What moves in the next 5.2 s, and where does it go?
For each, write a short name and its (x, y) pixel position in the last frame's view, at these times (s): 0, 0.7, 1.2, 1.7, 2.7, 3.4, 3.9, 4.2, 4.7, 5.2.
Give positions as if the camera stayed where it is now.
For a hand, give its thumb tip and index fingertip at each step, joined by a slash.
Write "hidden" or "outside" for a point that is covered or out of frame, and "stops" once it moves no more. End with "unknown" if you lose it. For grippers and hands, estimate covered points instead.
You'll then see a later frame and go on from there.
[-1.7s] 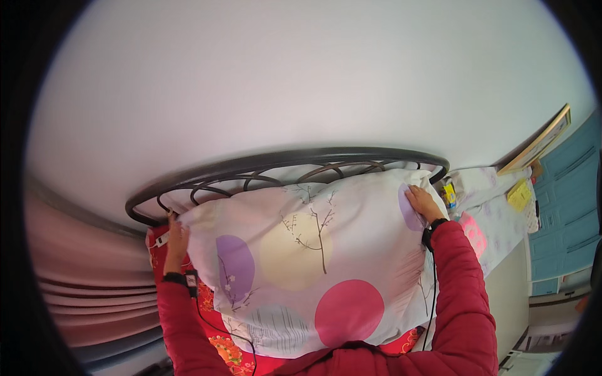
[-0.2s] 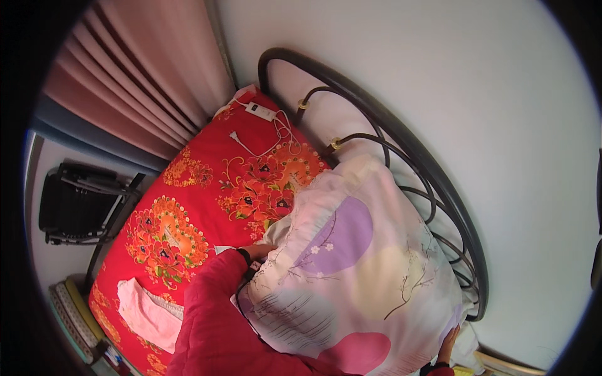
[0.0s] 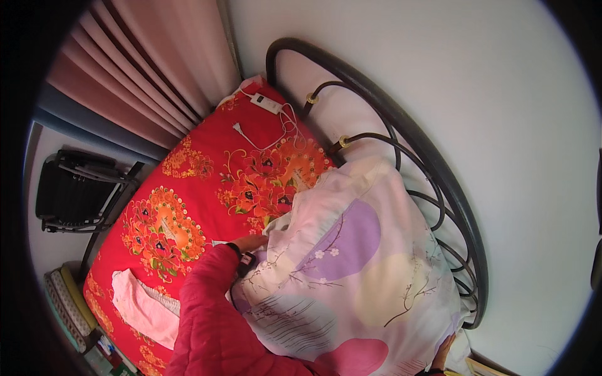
white cover sheet with colored circles and branches: (362, 273) (354, 277) (357, 292) (357, 292) (388, 319) (372, 297) (365, 293) (373, 311) (377, 321) (371, 311)
left hand: (269, 245)/(269, 242) (233, 210)/(231, 211) (229, 223)/(230, 215) (254, 204)/(256, 193) (350, 329)/(365, 315) (285, 369)/(304, 366) (261, 306)/(266, 297) (263, 318)/(267, 315) (225, 271)/(220, 255) (226, 251)/(220, 246)
right hand: (446, 337)/(452, 332) (456, 339)/(454, 343) (433, 368)/(439, 365) outside outside (340, 364)/(339, 359) outside/(358, 371) outside outside outside

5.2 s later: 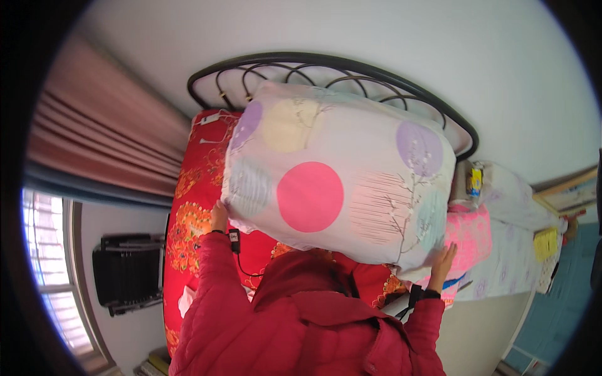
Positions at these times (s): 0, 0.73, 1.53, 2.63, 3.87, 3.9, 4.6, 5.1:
white cover sheet with colored circles and branches: (339, 174) (334, 169) (369, 170) (414, 216) (414, 216) (414, 216) (389, 201) (366, 190)
left hand: (219, 198)/(220, 204) (229, 225)/(229, 224) (338, 223)/(346, 206) (391, 249)/(412, 239) (371, 271)/(381, 268) (361, 276)/(368, 272) (333, 257)/(338, 255) (294, 260)/(300, 246)
right hand: (444, 248)/(452, 242) (426, 232)/(436, 223) (403, 220)/(413, 210) (376, 306)/(380, 308) (377, 267)/(383, 262) (375, 262)/(381, 256) (383, 252)/(382, 246) (379, 259)/(379, 258)

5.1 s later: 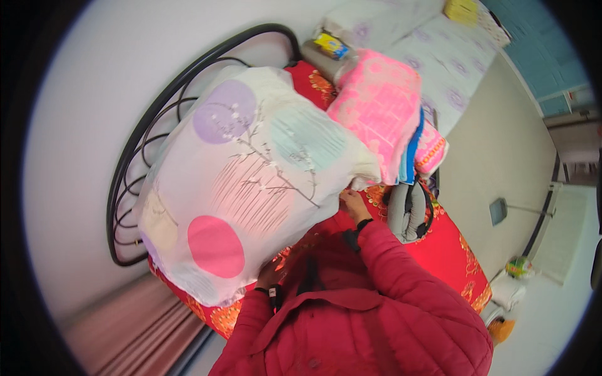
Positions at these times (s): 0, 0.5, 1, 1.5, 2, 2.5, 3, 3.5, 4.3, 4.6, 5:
white cover sheet with colored circles and branches: (246, 183) (231, 188) (242, 187) (236, 187) (232, 195) (239, 195) (265, 202) (254, 186) (242, 179) (241, 180) (233, 185)
left hand: (289, 272)/(282, 258) (263, 283)/(254, 281) (244, 271)/(248, 270) (246, 275)/(250, 273) (225, 309)/(228, 305) (158, 332)/(155, 323) (209, 345)/(215, 341) (213, 306)/(221, 304) (198, 294)/(208, 289) (200, 298)/(210, 293) (210, 293)/(217, 289)
right hand: (340, 194)/(339, 193) (368, 177)/(360, 175) (361, 169)/(355, 164) (366, 144)/(359, 141) (362, 119)/(357, 115) (372, 68)/(367, 67) (423, 182)/(423, 174) (383, 169)/(385, 161) (350, 151)/(347, 142) (358, 165)/(360, 161) (329, 133)/(328, 129)

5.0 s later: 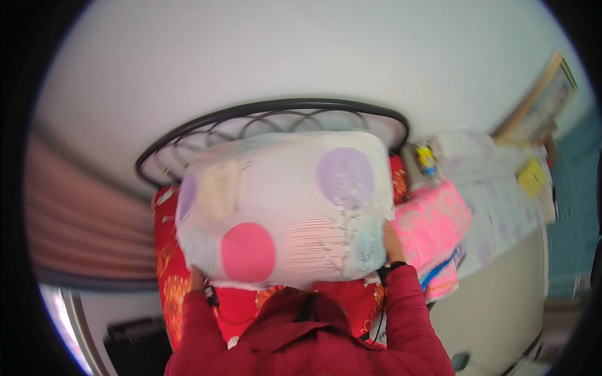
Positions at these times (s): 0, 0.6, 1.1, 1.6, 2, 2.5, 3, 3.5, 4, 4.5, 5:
white cover sheet with colored circles and branches: (287, 207) (274, 209) (279, 204) (277, 209) (278, 206) (278, 208) (288, 211) (298, 197) stops
gray padded neck pillow with black straps: (404, 319) (404, 319) (404, 319) (404, 319) (404, 319) (404, 319) (404, 319) (404, 319) (388, 314) (374, 307) (379, 320)
left hand: (191, 264)/(198, 266) (189, 236)/(178, 230) (193, 217)/(196, 222) (180, 216)/(182, 217) (203, 249)/(208, 249) (202, 244)/(191, 239) (219, 273)/(222, 276) (237, 275)/(239, 280) (308, 278)/(309, 276) (343, 247)/(343, 241) (340, 243)/(341, 238)
right hand: (388, 225)/(388, 221) (376, 220)/(381, 202) unknown

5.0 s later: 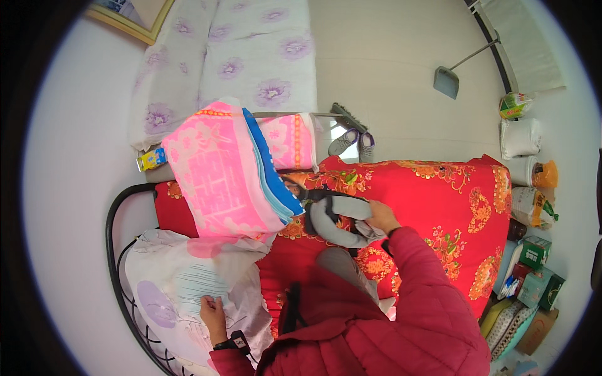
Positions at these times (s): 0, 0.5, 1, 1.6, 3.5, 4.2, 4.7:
gray padded neck pillow with black straps: (339, 218) (446, 252) (437, 257) hidden hidden hidden hidden
pink floral pillow towel: (218, 174) (218, 174) (218, 174) (218, 174) (223, 177) (232, 177) (230, 176)
left hand: (218, 300)/(212, 302) (220, 299)/(214, 301) (223, 299)/(215, 301) (230, 291)/(223, 293) (249, 184)/(251, 189) (256, 187)/(258, 193) (257, 183)/(259, 190)
right hand: (367, 216)/(369, 205) (458, 263)/(467, 261) (409, 237)/(412, 230) (372, 209)/(373, 201) (313, 149)/(315, 148) (318, 151)/(321, 150) (318, 147)/(322, 147)

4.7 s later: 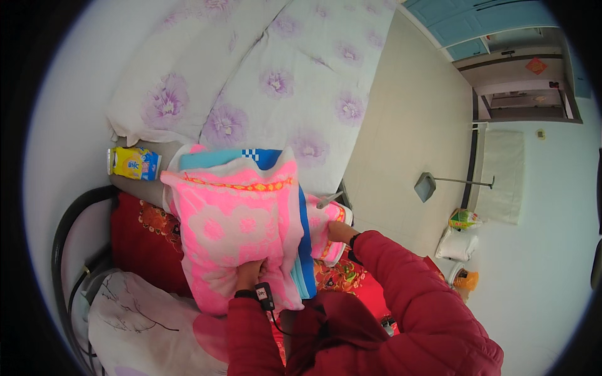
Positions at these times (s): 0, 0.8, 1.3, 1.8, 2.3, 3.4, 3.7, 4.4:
pink floral pillow towel: (235, 233) (242, 227) (246, 225) (240, 219) (231, 219) (230, 218) (232, 241) (309, 249)
left hand: (264, 253)/(264, 261) (271, 250)/(271, 257) (277, 244)/(276, 246) (277, 240)/(278, 241) (272, 239)/(268, 234) (267, 244)/(264, 240) (258, 279)/(255, 277) (305, 303)/(289, 298)
right hand: (329, 232)/(330, 231) (328, 232)/(327, 228) (333, 228)/(334, 223) (340, 224)/(344, 219) (336, 223)/(340, 219) (300, 210)/(290, 196) (244, 189)/(241, 168) (387, 185)/(375, 172)

